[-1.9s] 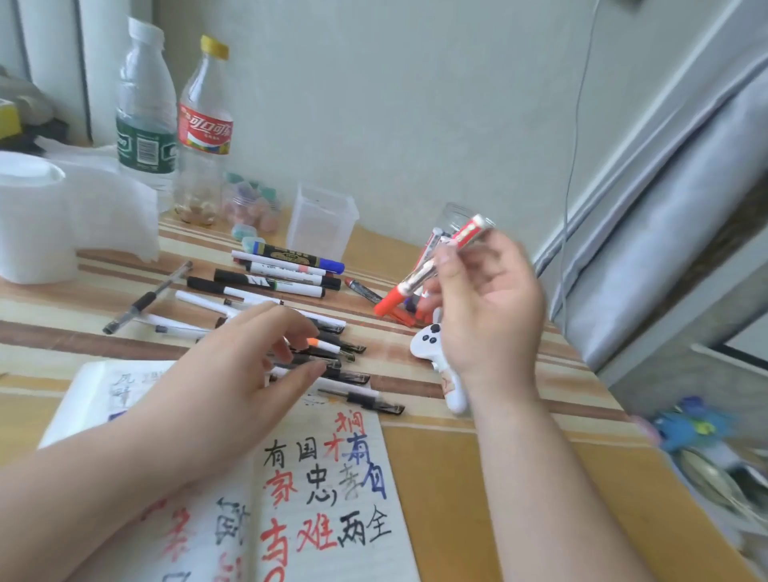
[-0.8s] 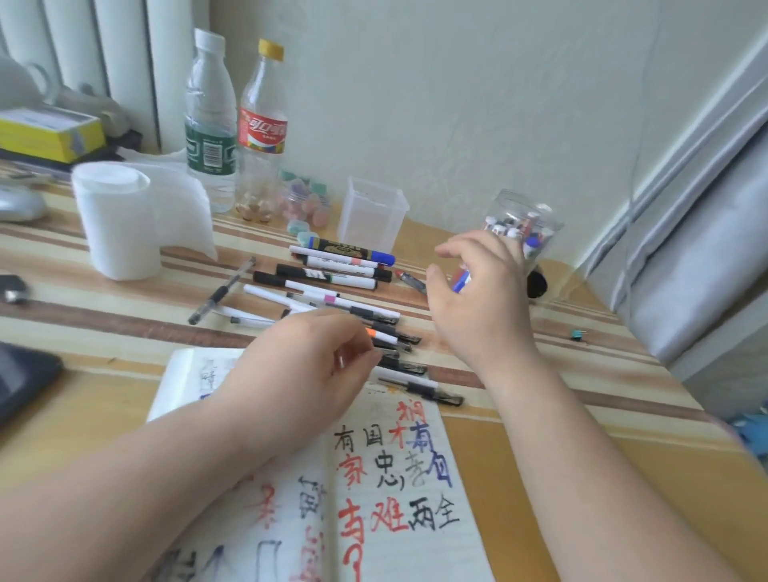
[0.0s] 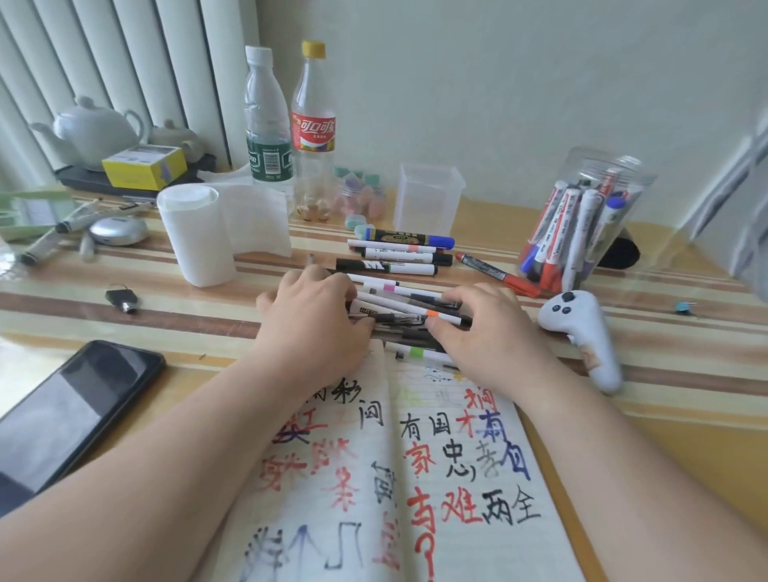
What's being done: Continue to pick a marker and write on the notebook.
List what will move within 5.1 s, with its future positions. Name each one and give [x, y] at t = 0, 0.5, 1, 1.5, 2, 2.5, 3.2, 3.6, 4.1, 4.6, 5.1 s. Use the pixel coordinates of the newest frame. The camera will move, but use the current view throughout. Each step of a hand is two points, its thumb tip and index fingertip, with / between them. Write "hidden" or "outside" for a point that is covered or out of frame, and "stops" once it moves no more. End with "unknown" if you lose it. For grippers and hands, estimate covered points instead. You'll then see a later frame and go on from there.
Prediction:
black marker with barcode label: [385, 266] [385, 266] [385, 266] [385, 266] [385, 266] [381, 259] [512, 339] [518, 343] [551, 369] [580, 362] outside
black WHITE BOARD marker: hidden [416, 323] [423, 305] [426, 302] [418, 309] stops
white pen with green band: [420, 353] [434, 355] [427, 334] [455, 361] stops
white pen with orange band: [410, 308] [422, 298] [422, 298] [422, 298] [422, 298] [422, 298] [422, 298] [422, 298] hidden hidden hidden
clear black gel pen: [470, 393] [455, 403] hidden hidden hidden [464, 343] stops
left hand: [371, 307]/[354, 290] [355, 308]/[369, 297] [366, 311]/[381, 301] [400, 315]/[416, 309] [407, 332]/[431, 329] [406, 319]/[417, 324] [429, 303]/[397, 274] [454, 329]/[448, 338] [474, 341]/[476, 353] [449, 328]/[473, 350] [449, 413]/[452, 392]
right hand: [430, 313]/[440, 290] [456, 376]/[470, 333] [452, 346]/[467, 338] [457, 314]/[468, 308] [457, 284]/[449, 277] [437, 267]/[418, 259] [540, 286]/[537, 279] [519, 273]/[527, 275] [480, 313]/[477, 321] [533, 302]/[554, 315] [515, 478]/[498, 460]

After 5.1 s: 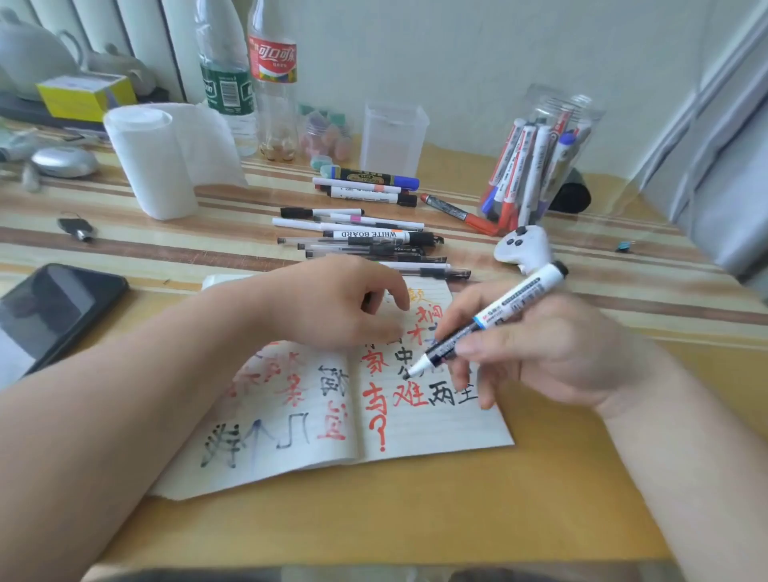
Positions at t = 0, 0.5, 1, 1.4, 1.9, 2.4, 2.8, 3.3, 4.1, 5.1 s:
black marker with barcode label: [488, 318] [484, 360] [478, 358] [481, 354] [474, 353] [476, 361] [473, 364] [473, 364] [527, 236] [452, 225]
left hand: [404, 325]/[408, 309] [423, 383]/[421, 315] [415, 384]/[428, 312] [414, 384]/[426, 313] [415, 385]/[422, 313] [415, 386]/[425, 310] [415, 387]/[425, 310] [365, 298]/[417, 274] [397, 285]/[402, 263] [401, 269]/[393, 261]
right hand: [453, 361]/[440, 348] [432, 399]/[434, 392] [422, 403]/[429, 397] [429, 399]/[440, 392] [421, 400]/[433, 393] [429, 413]/[437, 406] [419, 410]/[427, 405] [422, 409]/[432, 406] [467, 259]/[457, 250] [415, 231]/[431, 272]

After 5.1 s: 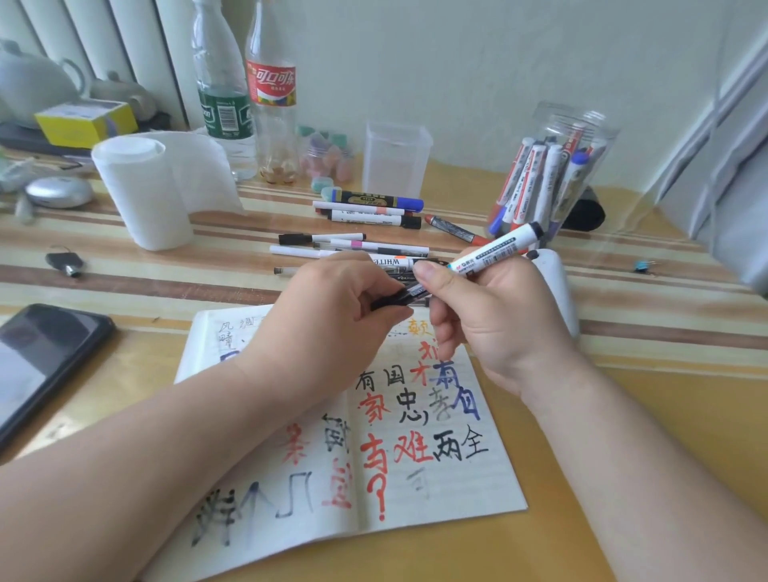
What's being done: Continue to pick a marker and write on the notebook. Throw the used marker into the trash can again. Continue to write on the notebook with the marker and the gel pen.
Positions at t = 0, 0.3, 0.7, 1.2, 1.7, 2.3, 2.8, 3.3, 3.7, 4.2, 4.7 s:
black marker with barcode label: [462, 265] [447, 249] [307, 185] hidden hidden hidden hidden hidden hidden hidden hidden
black WHITE BOARD marker: [389, 260] [389, 260] [389, 260] [389, 260] [389, 260] [389, 260] [389, 260] [389, 260] [391, 260] [384, 264] [455, 239]
left hand: [406, 304]/[397, 296] [406, 293]/[398, 300] [237, 208]/[234, 228] unknown
right hand: [421, 264]/[439, 310] [400, 266]/[404, 278] [288, 224]/[307, 246] unknown

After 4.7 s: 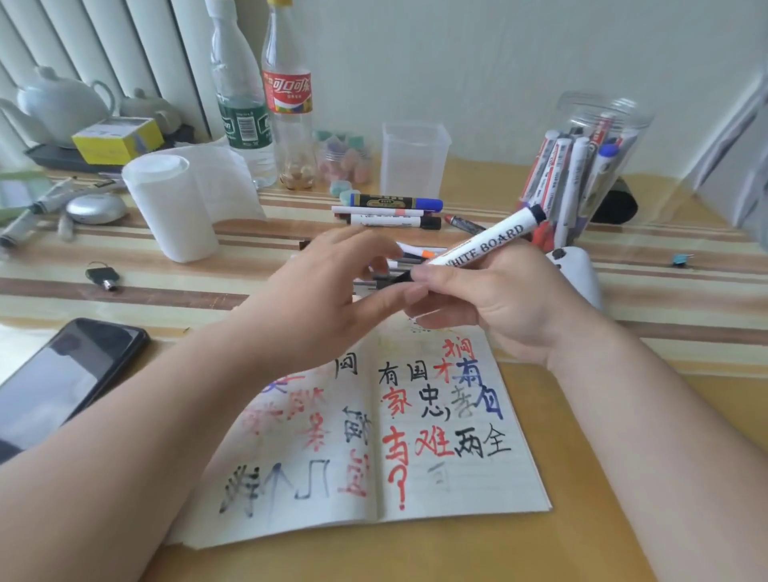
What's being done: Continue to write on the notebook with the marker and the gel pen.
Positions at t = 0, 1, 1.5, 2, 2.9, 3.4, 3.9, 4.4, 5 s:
black WHITE BOARD marker: [474, 247] [536, 223] [542, 381] [523, 404] [530, 415] [519, 414] [521, 417] [541, 375] [546, 232]
left hand: [424, 286]/[403, 261] [419, 295]/[428, 303] [437, 414]/[362, 370] [437, 427]/[355, 369] [447, 431]/[416, 313] [447, 431]/[415, 315] [448, 416]/[445, 277] [429, 340]/[461, 268] [426, 298]/[433, 287]
right hand: [416, 277]/[408, 275] [510, 218]/[532, 238] [485, 421]/[490, 415] [471, 439]/[488, 430] [482, 459]/[503, 450] [472, 454]/[483, 442] [475, 457]/[491, 450] [497, 399]/[507, 405] [503, 240]/[499, 247]

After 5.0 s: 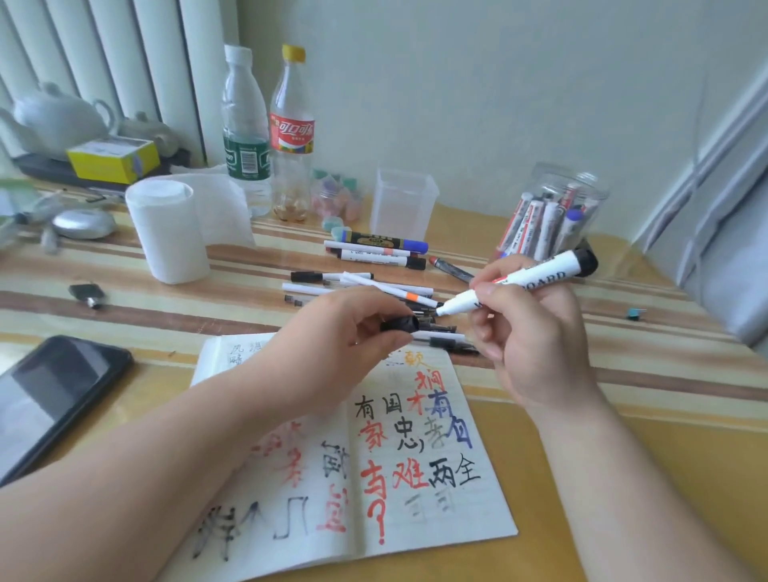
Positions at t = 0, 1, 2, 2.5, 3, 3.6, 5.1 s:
black WHITE BOARD marker: [516, 283] [442, 313] [409, 348] [425, 328] [403, 336] [406, 334] hidden
left hand: [408, 334]/[415, 324] [404, 318]/[390, 320] [376, 279]/[323, 342] [367, 251]/[333, 330] [362, 268]/[388, 325] [321, 321]/[308, 336] unknown
right hand: [479, 287]/[477, 293] [464, 312]/[446, 299] [405, 351]/[404, 339] [430, 349]/[437, 336] [391, 361]/[398, 349] [389, 333]/[386, 342] outside

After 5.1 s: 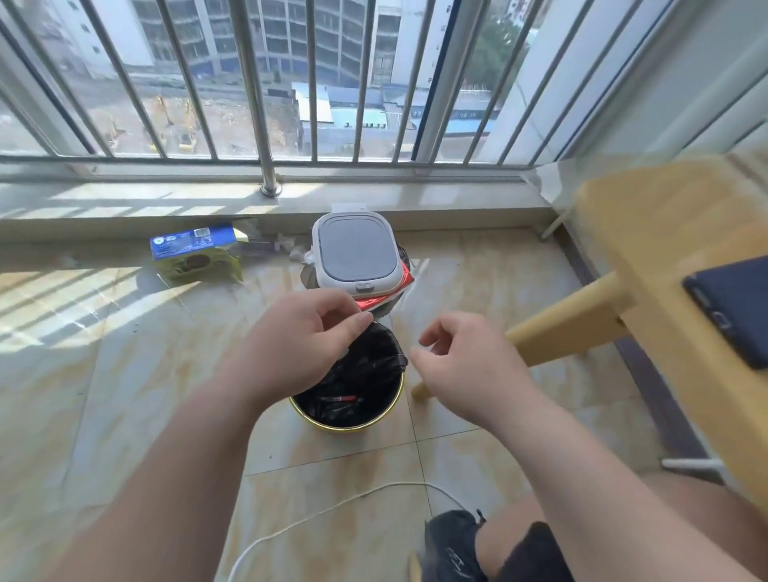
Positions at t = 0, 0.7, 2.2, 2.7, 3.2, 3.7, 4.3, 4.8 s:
left hand: [366, 313]/[360, 330] outside outside outside outside outside unknown
right hand: [416, 344]/[422, 347] outside outside outside unknown

